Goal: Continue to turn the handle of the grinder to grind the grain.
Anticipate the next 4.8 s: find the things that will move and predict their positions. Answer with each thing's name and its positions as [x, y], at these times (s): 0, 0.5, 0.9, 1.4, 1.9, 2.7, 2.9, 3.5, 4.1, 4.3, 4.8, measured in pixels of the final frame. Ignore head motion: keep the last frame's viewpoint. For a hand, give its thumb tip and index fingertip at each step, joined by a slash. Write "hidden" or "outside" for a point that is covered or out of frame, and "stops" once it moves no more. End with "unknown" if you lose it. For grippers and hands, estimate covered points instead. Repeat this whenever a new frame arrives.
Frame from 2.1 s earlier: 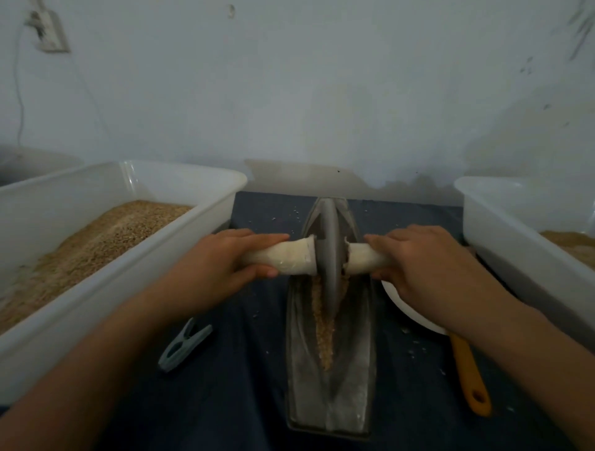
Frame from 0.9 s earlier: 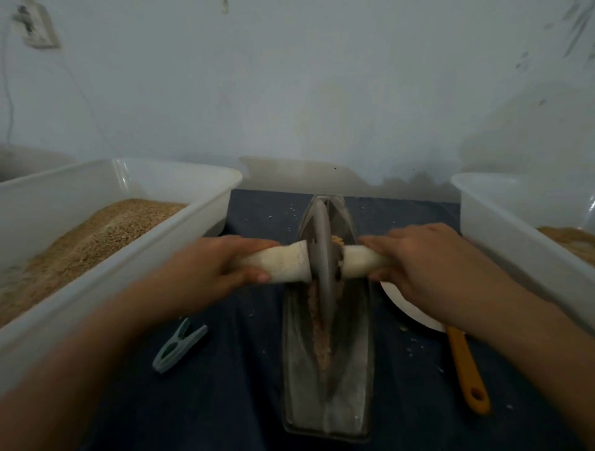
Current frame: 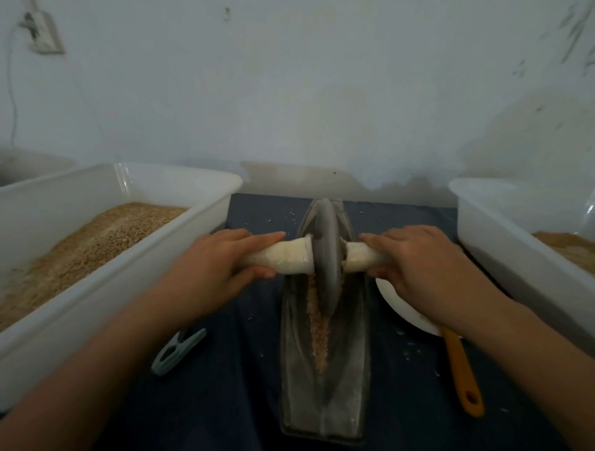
metal grinding wheel with white handles: [328, 256] [324, 274] [325, 282] [324, 251] [320, 287] [324, 269] [327, 252] [323, 259] [324, 291] [323, 251] [321, 289]
left hand: [276, 271]/[291, 224] [273, 286]/[293, 244] [266, 294]/[290, 252] [274, 266]/[287, 222] [262, 297]/[288, 262] [272, 280]/[289, 243] [273, 266]/[287, 223] [272, 273]/[285, 229] [261, 297]/[290, 258] [274, 268]/[285, 221] [263, 299]/[291, 262]
right hand: [355, 258]/[343, 220] [351, 275]/[336, 247] [355, 288]/[345, 262] [359, 252]/[350, 211] [354, 289]/[339, 256] [353, 273]/[337, 240] [355, 254]/[345, 214] [354, 258]/[342, 221] [358, 297]/[344, 265] [356, 250]/[345, 210] [357, 296]/[342, 260]

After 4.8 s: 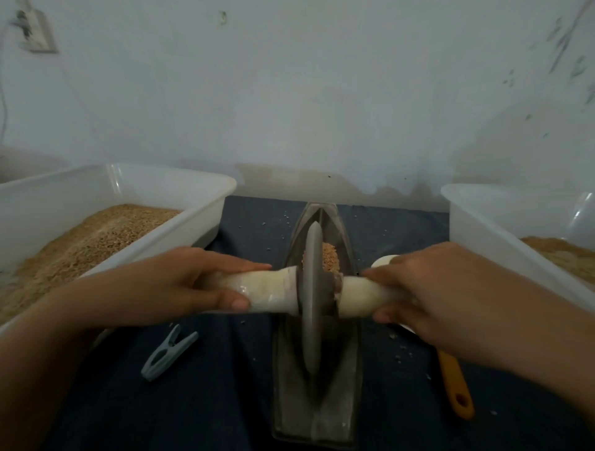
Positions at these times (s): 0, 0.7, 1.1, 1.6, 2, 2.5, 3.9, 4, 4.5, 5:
metal grinding wheel with white handles: [314, 293] [315, 300] [321, 267] [317, 256] [316, 297] [320, 260] [321, 257] [320, 270] [318, 258] [321, 301]
left hand: [256, 303]/[284, 266] [250, 312]/[283, 269] [265, 282]/[285, 234] [268, 270]/[282, 226] [254, 302]/[282, 268] [268, 274]/[284, 230] [267, 272]/[284, 229] [264, 284]/[284, 240] [266, 272]/[279, 226] [257, 306]/[286, 265]
right hand: [350, 300]/[335, 264] [353, 312]/[337, 269] [350, 269]/[336, 231] [352, 254]/[340, 209] [354, 304]/[342, 270] [349, 261]/[338, 224] [351, 258]/[341, 217] [351, 274]/[338, 239] [353, 257]/[341, 214] [366, 311]/[352, 275]

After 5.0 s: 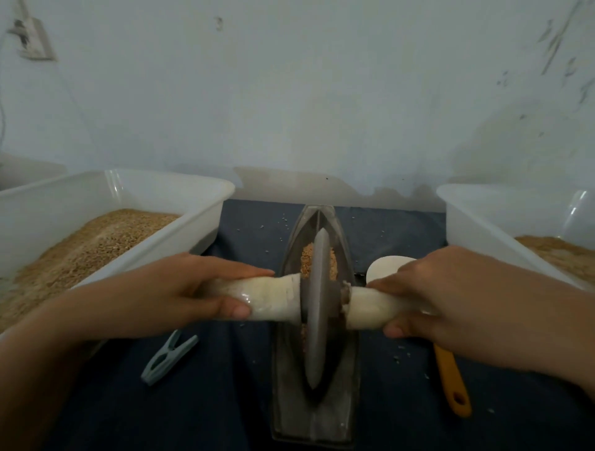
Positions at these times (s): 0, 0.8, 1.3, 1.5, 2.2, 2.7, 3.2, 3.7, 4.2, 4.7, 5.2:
metal grinding wheel with white handles: [319, 303] [318, 289] [315, 302] [314, 288] [317, 294] [314, 294] [319, 257] [313, 277] [312, 303] [317, 266] [317, 268]
left hand: [255, 309]/[283, 268] [260, 298]/[283, 260] [245, 317]/[278, 270] [258, 301]/[282, 260] [254, 306]/[279, 266] [255, 304]/[279, 264] [264, 270]/[277, 227] [256, 291]/[281, 249] [245, 314]/[277, 276] [263, 282]/[279, 239] [262, 282]/[280, 240]
right hand: [363, 312]/[349, 277] [353, 294]/[342, 267] [352, 311]/[342, 279] [347, 294]/[337, 265] [352, 302]/[340, 269] [349, 302]/[337, 269] [351, 259]/[338, 221] [348, 278]/[333, 251] [351, 309]/[336, 272] [350, 266]/[334, 234] [348, 269]/[333, 238]

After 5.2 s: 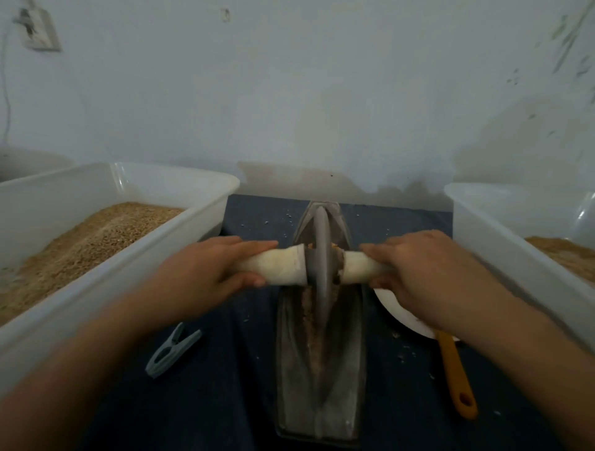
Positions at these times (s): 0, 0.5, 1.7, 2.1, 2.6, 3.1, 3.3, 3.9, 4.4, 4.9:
metal grinding wheel with white handles: [323, 265] [323, 304] [324, 255] [327, 292] [323, 286] [322, 250] [324, 275] [321, 254] [318, 276] [322, 299]
left hand: [267, 278]/[286, 236] [249, 310]/[285, 262] [267, 266]/[283, 224] [265, 303]/[292, 258] [264, 303]/[290, 256] [270, 262]/[282, 220] [266, 289]/[288, 245] [270, 268]/[284, 226] [265, 290]/[287, 253] [255, 311]/[289, 271]
right hand: [354, 266]/[340, 235] [363, 314]/[347, 275] [355, 260]/[344, 224] [362, 302]/[352, 269] [357, 295]/[343, 266] [358, 253]/[346, 214] [357, 278]/[341, 253] [355, 256]/[342, 216] [351, 274]/[334, 245] [357, 307]/[345, 276]

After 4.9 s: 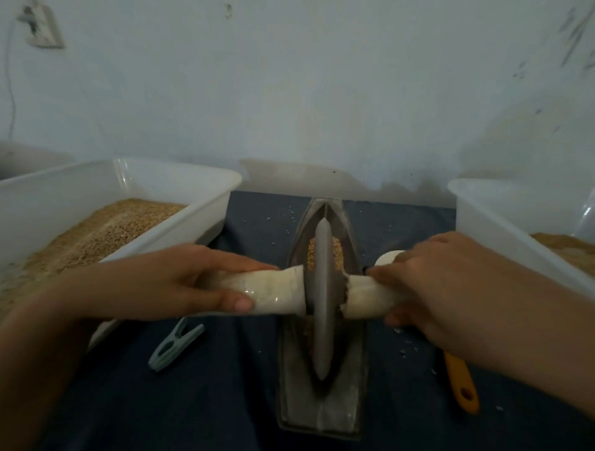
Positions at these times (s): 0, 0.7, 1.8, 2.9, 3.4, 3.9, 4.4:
metal grinding wheel with white handles: [324, 294] [326, 289] [327, 253] [328, 287] [325, 247] [327, 269] [326, 286]
left hand: [257, 304]/[291, 266] [263, 294]/[291, 257] [273, 263]/[289, 221] [259, 299]/[291, 254] [271, 260]/[285, 217] [267, 277]/[293, 234] [255, 297]/[288, 255]
right hand: [358, 302]/[347, 271] [356, 299]/[345, 267] [357, 254]/[343, 219] [356, 294]/[343, 262] [363, 254]/[351, 217] [356, 271]/[341, 247] [360, 294]/[349, 265]

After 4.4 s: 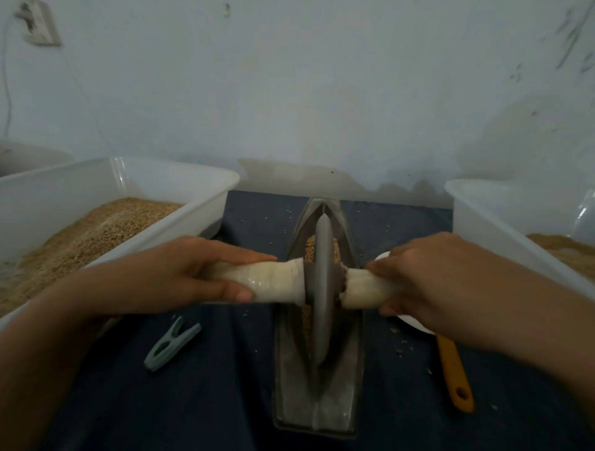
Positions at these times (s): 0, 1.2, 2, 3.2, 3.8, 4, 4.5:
metal grinding wheel with white handles: [323, 285] [322, 242] [323, 244] [324, 268] [319, 288] [318, 256] [324, 289]
left hand: [252, 296]/[285, 254] [267, 252]/[280, 209] [268, 254]/[280, 211] [265, 278]/[292, 235] [249, 301]/[285, 263] [268, 268]/[283, 229] [247, 304]/[287, 264]
right hand: [357, 294]/[346, 265] [364, 247]/[350, 209] [362, 246]/[349, 209] [359, 265]/[338, 238] [367, 297]/[357, 268] [359, 253]/[342, 233] [368, 300]/[362, 275]

